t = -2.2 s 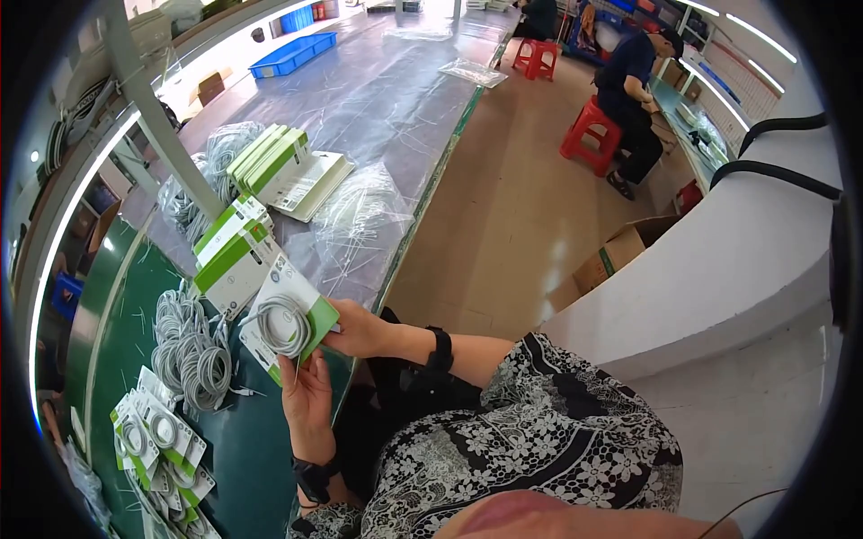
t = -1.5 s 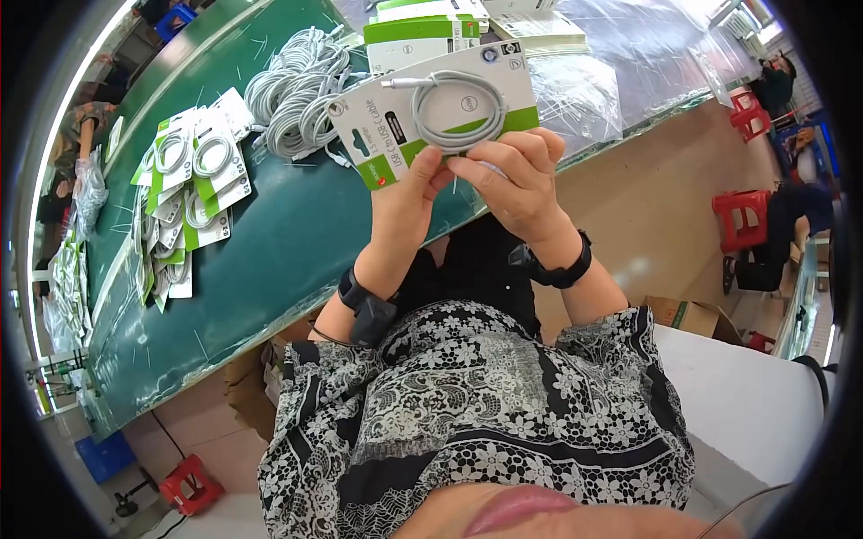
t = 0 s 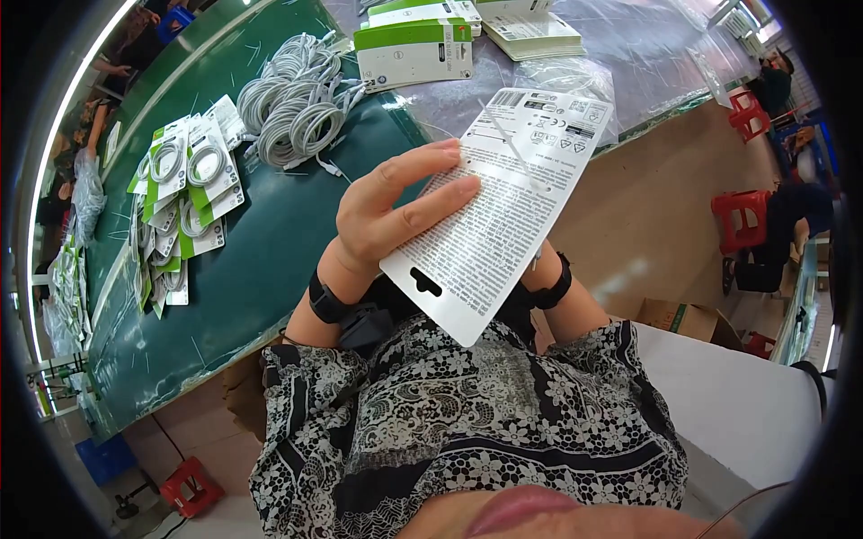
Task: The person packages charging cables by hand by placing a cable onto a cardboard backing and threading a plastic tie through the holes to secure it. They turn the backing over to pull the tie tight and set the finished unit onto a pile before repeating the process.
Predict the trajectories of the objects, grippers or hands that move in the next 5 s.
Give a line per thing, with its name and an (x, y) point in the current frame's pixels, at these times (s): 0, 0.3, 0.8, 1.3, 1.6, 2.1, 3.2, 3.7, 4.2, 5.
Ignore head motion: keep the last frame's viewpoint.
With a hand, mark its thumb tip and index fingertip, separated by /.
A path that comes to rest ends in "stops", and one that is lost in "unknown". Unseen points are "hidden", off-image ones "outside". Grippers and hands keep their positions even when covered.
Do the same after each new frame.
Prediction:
green and white backing card with coiled cable: (499, 209) (500, 213) (430, 140) (417, 139) (471, 189) (434, 145) (428, 116) (432, 109) (425, 99) (398, 137)
thin white plastic tie: (507, 139) (512, 143) (464, 179) (462, 173) (450, 184) (433, 200) (432, 148) hidden hidden hidden
left hand: (459, 204)/(474, 179) (458, 209)/(471, 183) (438, 176)/(427, 150) (425, 176)/(406, 142) (444, 188)/(441, 168) (403, 184)/(415, 162) (398, 143)/(407, 122) (421, 132)/(414, 110) (444, 129)/(450, 116) (394, 156)/(402, 146)
right hand: (459, 212)/(456, 185) (458, 215)/(457, 187) (487, 179)/(490, 165) (480, 178)/(476, 169) (482, 184)/(482, 170) (491, 156)/(495, 132) (485, 140)/(487, 110) (472, 124)/(470, 93) (477, 114)/(473, 92) (546, 132)/(549, 131)

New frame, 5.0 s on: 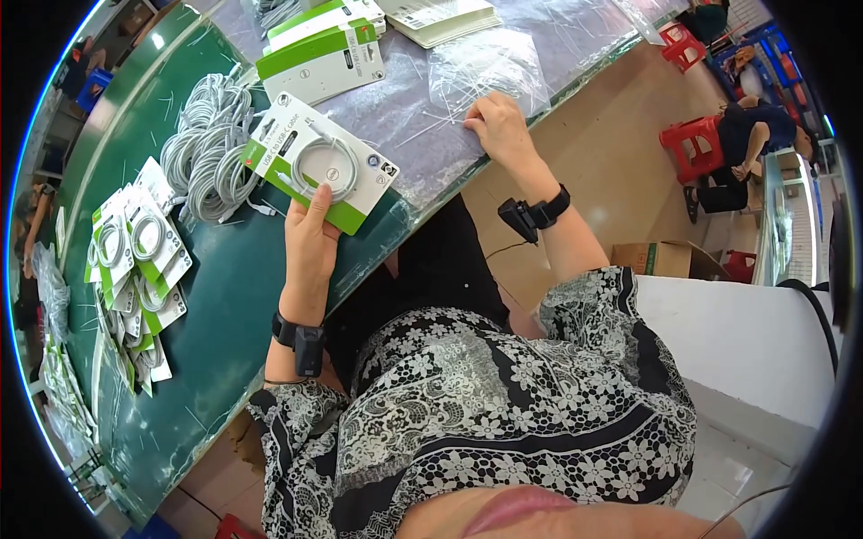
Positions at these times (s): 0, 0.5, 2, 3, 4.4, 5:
green and white backing card with coiled cable: (320, 163) (330, 142) (379, 120) (347, 119) (347, 124) (483, 236)
thin white plastic tie: (438, 127) (428, 133) hidden (396, 161) (389, 193) (387, 201)
left hand: (320, 185)/(327, 170) (326, 177)/(338, 145) (366, 145)/(381, 123) (372, 159)/(351, 131) (373, 192)/(360, 164) (397, 222)/(400, 207)
right hand: (474, 115)/(477, 113) (460, 128)/(460, 122) (425, 155)/(419, 140) (441, 149)/(420, 138) (401, 205)/(394, 191) (504, 222)/(464, 205)

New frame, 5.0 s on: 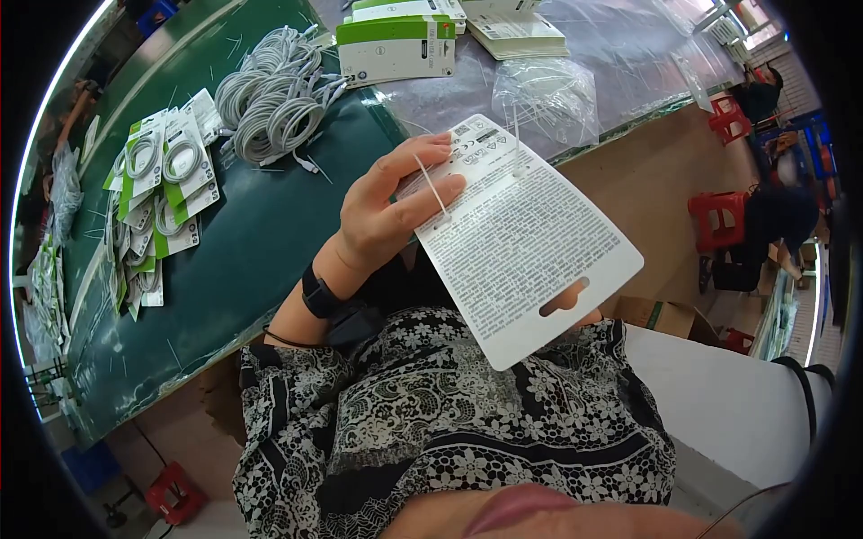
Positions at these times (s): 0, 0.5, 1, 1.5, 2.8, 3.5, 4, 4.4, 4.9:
green and white backing card with coiled cable: (519, 236) (525, 247) (442, 112) (416, 103) (451, 108) (530, 221) (434, 131) (425, 129) (407, 120)
thin white plastic tie: (431, 186) (439, 194) (467, 183) (455, 169) hidden (456, 191) (453, 219) (445, 189) hidden
left hand: (449, 197)/(462, 178) (453, 208)/(469, 189) (442, 185)/(431, 154) (427, 156)/(419, 129) (430, 168)/(421, 142) (455, 206)/(469, 188) (425, 188)/(427, 154) (419, 183)/(423, 154) (400, 168)/(407, 146)
right hand: (537, 233)/(503, 209) (551, 239)/(514, 204) (475, 187)/(478, 159) (468, 163)/(468, 154) (457, 164)/(456, 156) (474, 188)/(483, 156) (465, 184)/(460, 145) (459, 165)/(459, 140) (445, 174)/(441, 158)

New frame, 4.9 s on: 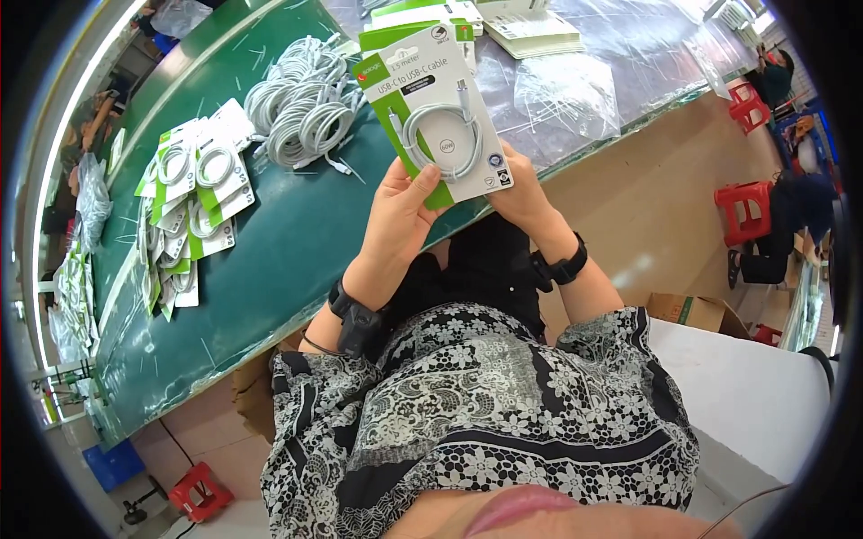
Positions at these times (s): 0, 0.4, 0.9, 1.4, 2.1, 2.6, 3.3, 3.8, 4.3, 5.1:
green and white backing card with coiled cable: (434, 119) (424, 127) (406, 135) (338, 138) (153, 209) (176, 162) stops
green and white backing card: hidden hidden hidden hidden (416, 54) (416, 54) (410, 55) (410, 58) (417, 51) (421, 97)
coiled white cable: hidden hidden hidden hidden (318, 137) (318, 137) (314, 140) (306, 128) (315, 121) (402, 88)
left hand: (430, 164)/(436, 144) (404, 174)/(414, 154) (380, 190)/(388, 167) (307, 189)/(309, 170) (147, 223)/(128, 222) (287, 106)/(266, 96) (303, 110)/(298, 104) (281, 96)/(280, 92) (289, 87)/(289, 81) (371, 42)/(371, 9)
right hand: (474, 170)/(468, 154) (444, 176)/(439, 161) (410, 183)/(401, 158) (402, 153)/(395, 147) (416, 138)/(411, 136) (423, 138)/(417, 134) (425, 39)/(424, 21) (427, 40)/(429, 28) (425, 22)/(429, 10) (421, 67)/(424, 61)

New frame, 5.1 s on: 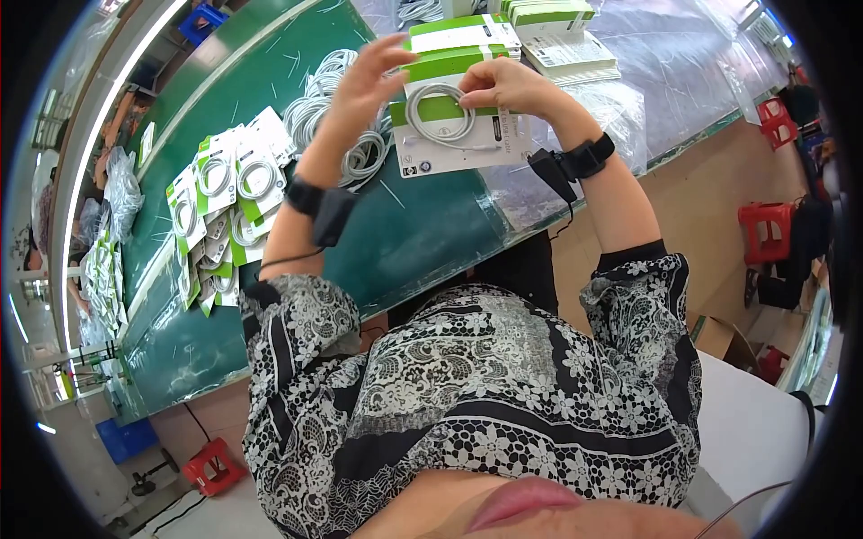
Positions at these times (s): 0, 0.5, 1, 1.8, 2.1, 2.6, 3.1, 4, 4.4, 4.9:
green and white backing card: (458, 131) (451, 132) (444, 150) (447, 181) (445, 175) (452, 176) (457, 180) (464, 181) (454, 177) (433, 168)
coiled white cable: (440, 113) (432, 109) (434, 135) (449, 156) (460, 154) (454, 165) (453, 167) (457, 172) (442, 170) (412, 160)
left hand: (413, 86)/(412, 48) (426, 174)/(435, 145) (417, 154)/(424, 138) (410, 163)/(424, 152) (426, 177)/(432, 160) (438, 191)/(434, 169) (439, 194)/(437, 174) (451, 196)/(441, 174) (442, 188)/(427, 163) (416, 179)/(400, 157)
right hand: (460, 106)/(463, 97) (453, 99)/(456, 95) (456, 170)/(448, 142) (480, 191)/(448, 180) (472, 190)/(456, 180) (461, 199)/(456, 192) (468, 201)/(464, 197) (470, 205)/(470, 203) (478, 197)/(482, 190) (527, 183)/(526, 178)

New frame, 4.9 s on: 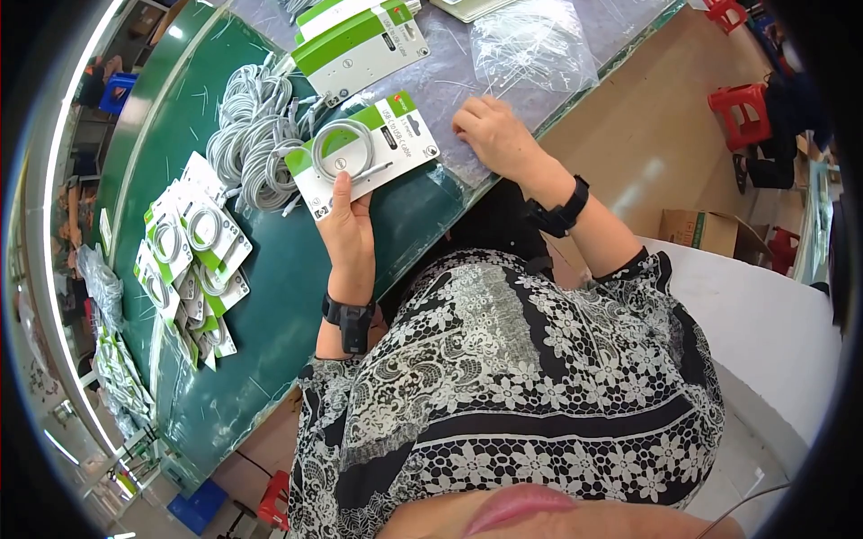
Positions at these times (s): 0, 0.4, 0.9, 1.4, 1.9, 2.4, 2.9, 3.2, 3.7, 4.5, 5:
green and white backing card: (361, 154) (380, 143) (334, 98) (321, 97) (271, 120) (258, 125) (345, 116) (365, 122) (364, 115) (361, 104) (344, 99)
coiled white cable: (343, 151) (357, 140) (308, 115) (293, 116) (296, 122) (299, 129) (302, 135) (312, 129) (317, 130) (334, 107) (351, 102)
thin white plastic tie: hidden (454, 84) (368, 144) (355, 141) (326, 165) (321, 166) (332, 190) (339, 202) (369, 194) (388, 167) (380, 151)
left hand: (342, 175)/(321, 156) (352, 162)/(339, 143) (303, 148)/(313, 130) (288, 149)/(300, 131) (278, 161)/(288, 147) (271, 171)/(279, 151) (305, 164)/(334, 140) (314, 159)/(341, 143) (325, 157)/(341, 138) (337, 137)/(331, 116) (340, 133)/(317, 115)
right hand: (467, 134)/(464, 128) (478, 102)/(478, 101) (404, 134)/(405, 126) (385, 137)/(386, 128) (371, 150)/(371, 145) (362, 153)/(364, 146) (376, 161)/(356, 144) (386, 154)/(359, 138) (451, 134)/(437, 106) (400, 161)/(385, 151) (384, 143)/(376, 141)

